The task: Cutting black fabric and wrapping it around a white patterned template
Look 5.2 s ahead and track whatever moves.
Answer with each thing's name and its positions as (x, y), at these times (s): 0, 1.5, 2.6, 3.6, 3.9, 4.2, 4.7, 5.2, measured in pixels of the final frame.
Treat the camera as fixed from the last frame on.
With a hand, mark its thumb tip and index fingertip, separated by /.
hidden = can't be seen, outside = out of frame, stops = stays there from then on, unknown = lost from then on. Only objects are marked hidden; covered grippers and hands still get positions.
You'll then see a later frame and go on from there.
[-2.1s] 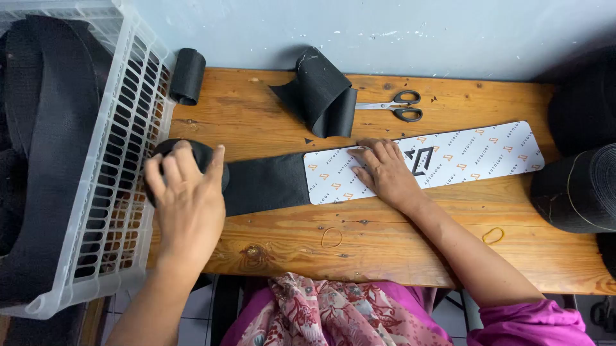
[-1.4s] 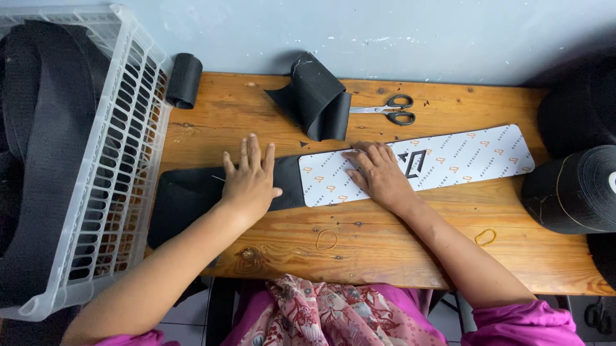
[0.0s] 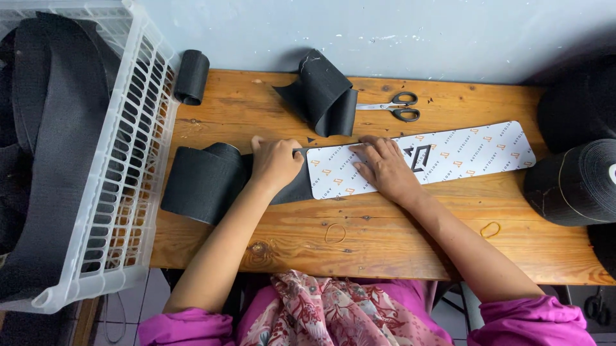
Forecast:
black-handled scissors: (393, 107) (393, 107) (393, 107) (395, 106) (407, 109) (397, 179) (323, 254) (311, 234)
right hand: (356, 164)/(355, 149) (348, 162)/(345, 147) (320, 178)/(321, 152) (405, 117)/(408, 105) (419, 124)/(426, 113) (398, 199)/(389, 203) (326, 251)/(325, 283) (311, 237)/(310, 258)

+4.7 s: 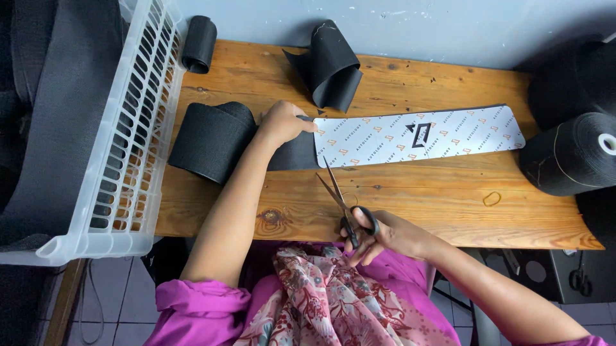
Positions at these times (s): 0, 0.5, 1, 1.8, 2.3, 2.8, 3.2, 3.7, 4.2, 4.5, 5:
black-handled scissors: (346, 211) (331, 193) stops
right hand: (351, 206)/(345, 243) (333, 194)/(328, 220) (331, 196)/(325, 217) (336, 200)/(328, 218) (336, 202)/(328, 217) (334, 203)/(327, 217) (333, 203)/(328, 217) (334, 204)/(329, 219) stops

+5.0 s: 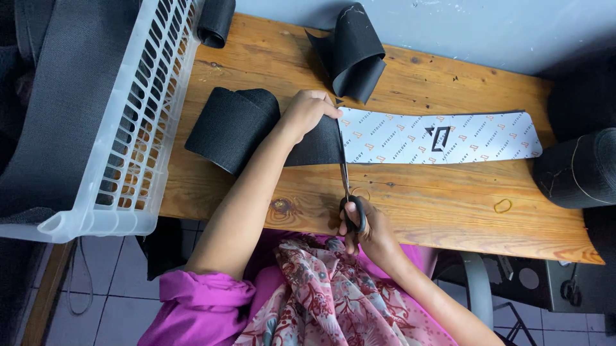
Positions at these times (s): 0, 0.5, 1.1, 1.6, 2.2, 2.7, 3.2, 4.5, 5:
black-handled scissors: (347, 190) (348, 186) (348, 188) (348, 182) (348, 184) (347, 179) stops
roll of wide black fabric: (232, 129) (233, 129) (233, 128) (234, 129) (233, 128) (231, 128) (220, 127) stops
right hand: (350, 202)/(343, 218) (353, 196)/(343, 212) (353, 198)/(345, 216) (354, 189)/(344, 207) (351, 192)/(343, 211) (351, 189)/(344, 207) (349, 189)/(342, 207) stops

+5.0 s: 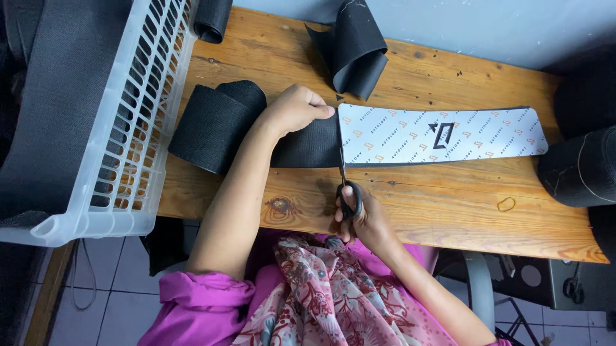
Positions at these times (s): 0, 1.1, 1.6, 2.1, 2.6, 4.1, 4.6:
black-handled scissors: (344, 177) (345, 172) (346, 173) (346, 168) (345, 168) (344, 163) (345, 160)
right hand: (346, 186)/(339, 204) (348, 181)/(339, 200) (345, 181)/(340, 201) (347, 176)/(340, 196) (344, 177)/(339, 198) (345, 171)/(338, 192) (348, 168)/(342, 188)

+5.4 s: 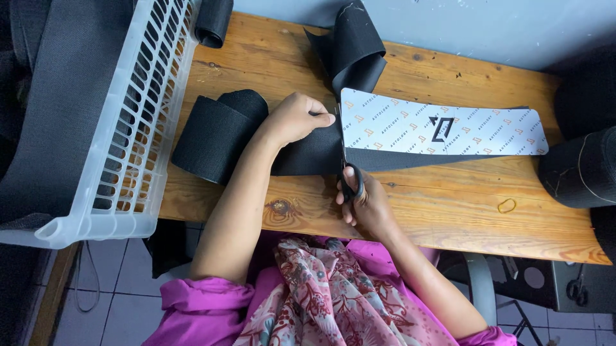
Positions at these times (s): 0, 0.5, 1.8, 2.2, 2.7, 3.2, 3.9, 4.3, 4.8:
black-handled scissors: (345, 160) (344, 160) (344, 155) (345, 153) (383, 197) (351, 201) stops
white patterned template: (443, 130) (443, 130) (443, 130) (443, 130) (443, 130) (443, 130) (450, 131) (452, 129) (467, 115)
roll of wide black fabric: (218, 136) (219, 136) (218, 137) (219, 135) (202, 135) (211, 136) (205, 136) stops
black fabric strip: (425, 160) (425, 160) (425, 160) (425, 160) (425, 160) (425, 160) (425, 160) (424, 159) (427, 141)
left hand: (329, 121)/(328, 123) (329, 120)/(328, 123) (330, 124)/(328, 126) (332, 127)/(332, 129) (310, 103)/(309, 96) (315, 97)/(318, 90) (321, 132)/(316, 137) (341, 145)/(331, 132) (364, 112)/(365, 90)
right hand: (346, 167)/(339, 188) (342, 168)/(337, 190) (346, 164)/(341, 182) (344, 162)/(341, 182) (398, 217)/(406, 196) (372, 216)/(370, 207) (392, 152)/(401, 100) (396, 152)/(405, 95) (423, 119)/(452, 71)

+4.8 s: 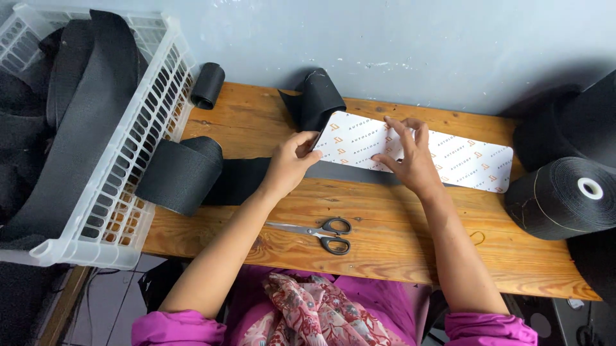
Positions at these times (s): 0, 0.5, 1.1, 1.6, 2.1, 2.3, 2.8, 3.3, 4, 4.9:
white patterned template: (414, 154) (418, 150) (428, 152) (424, 155) (422, 156) (415, 161) (373, 135) (356, 140) (363, 140) (357, 142)
black fabric strip: (385, 178) (445, 131) (440, 126) (436, 132) (443, 135) (452, 143) (379, 121) (377, 118) hidden (366, 125)
left hand: (321, 154)/(321, 136) (320, 149)/(328, 117) (330, 150)/(335, 125) (327, 146)/(323, 145) (326, 145)/(328, 139) (317, 141)/(321, 136) (263, 119)/(261, 114) (247, 117)/(247, 109) (259, 126)/(260, 118) (258, 127)/(258, 117)
right hand: (375, 158)/(389, 118) (389, 137)/(388, 114) (381, 132)/(384, 121) (375, 136)/(385, 138) (371, 141)/(380, 139) (373, 148)/(386, 136) (458, 173)/(466, 167) (466, 149)/(474, 147) (474, 146)/(476, 145) (461, 148)/(463, 141)

